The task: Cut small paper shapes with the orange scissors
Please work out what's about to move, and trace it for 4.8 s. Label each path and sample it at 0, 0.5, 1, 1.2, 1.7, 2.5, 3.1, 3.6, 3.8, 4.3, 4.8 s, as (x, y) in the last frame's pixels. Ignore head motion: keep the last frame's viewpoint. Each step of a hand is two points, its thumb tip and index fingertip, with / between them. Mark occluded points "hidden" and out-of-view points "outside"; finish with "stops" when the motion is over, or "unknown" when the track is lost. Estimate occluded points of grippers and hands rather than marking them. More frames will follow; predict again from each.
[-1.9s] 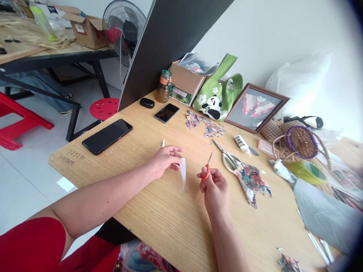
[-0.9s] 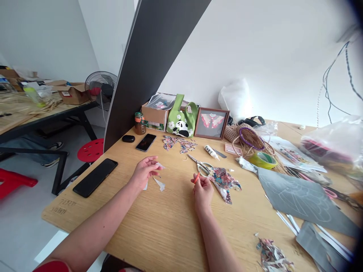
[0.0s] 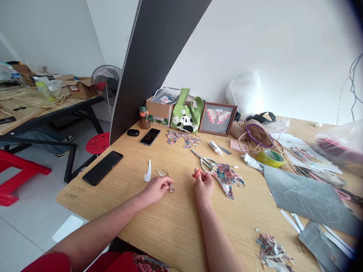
small patterned paper cutout: (171, 188) (174, 188) (175, 187) (177, 180) hidden hidden hidden hidden hidden hidden hidden
left hand: (166, 186)/(174, 184) (170, 187)/(173, 182) (173, 189)/(174, 182) (176, 179)/(176, 175) unknown

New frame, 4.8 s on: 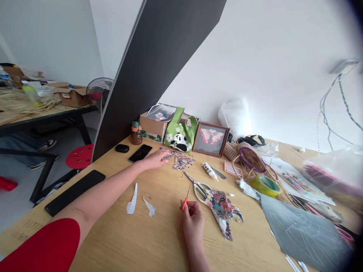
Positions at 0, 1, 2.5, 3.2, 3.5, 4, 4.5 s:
orange scissors: (185, 202) (185, 203) (181, 204) (174, 207) (176, 205) (177, 207) (171, 210)
long white paper strip: (133, 200) (131, 202) (163, 215) (157, 209) (158, 206) (157, 204) (144, 193)
left hand: (167, 160)/(171, 155) (140, 184)/(135, 187) (161, 220)/(164, 205) (157, 210)/(161, 201) (159, 202)/(159, 192) (168, 215)/(169, 205) (156, 199)/(156, 193)
right hand: (182, 199)/(184, 207) (181, 201)/(184, 207) (175, 207)/(188, 194) (168, 209)/(181, 194) (171, 207)/(184, 195) (172, 208)/(184, 198) (167, 208)/(177, 199)

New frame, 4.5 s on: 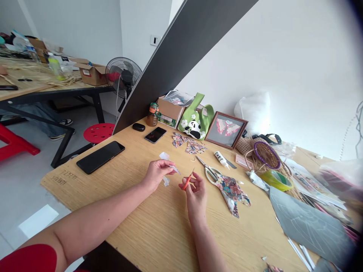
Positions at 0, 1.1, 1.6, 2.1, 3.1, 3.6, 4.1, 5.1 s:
orange scissors: (188, 181) (187, 180) (187, 182) (186, 183) (182, 184) (176, 186) stops
long white paper strip: (167, 160) (171, 165) (173, 170) (169, 167) (161, 164) (157, 165) (156, 164) (158, 167)
left hand: (177, 168)/(174, 165) (181, 175)/(178, 171) (184, 182)/(180, 175) (182, 181)/(177, 172) (175, 173)/(173, 168) (174, 171)/(170, 167) (173, 170)/(168, 167) (175, 173)/(173, 170)
right hand: (185, 178)/(192, 174) (183, 178)/(185, 180) (183, 178)/(186, 182) (181, 179)/(190, 178) (176, 182)/(182, 183) (170, 183)/(173, 191) (169, 183)/(171, 190) (171, 182)/(174, 191)

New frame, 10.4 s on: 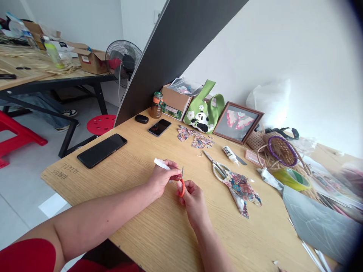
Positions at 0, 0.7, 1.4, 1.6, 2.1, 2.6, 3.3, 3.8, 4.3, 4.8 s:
orange scissors: (182, 184) (201, 180) (203, 177) (207, 177) (208, 177) (187, 182) (181, 187) stops
long white paper strip: (162, 164) (170, 168) (187, 188) (189, 185) (190, 186) (179, 161) (179, 163) stops
left hand: (182, 172)/(175, 167) (186, 181)/(183, 173) (192, 204)/(189, 196) (193, 196)/(189, 183) (188, 191)/(194, 190) (180, 171)/(183, 159) stops
right hand: (178, 180)/(181, 190) (197, 175)/(196, 178) (202, 176)/(198, 178) (208, 175)/(203, 177) (209, 174)/(203, 177) (184, 179)/(183, 185) (177, 184)/(178, 192) stops

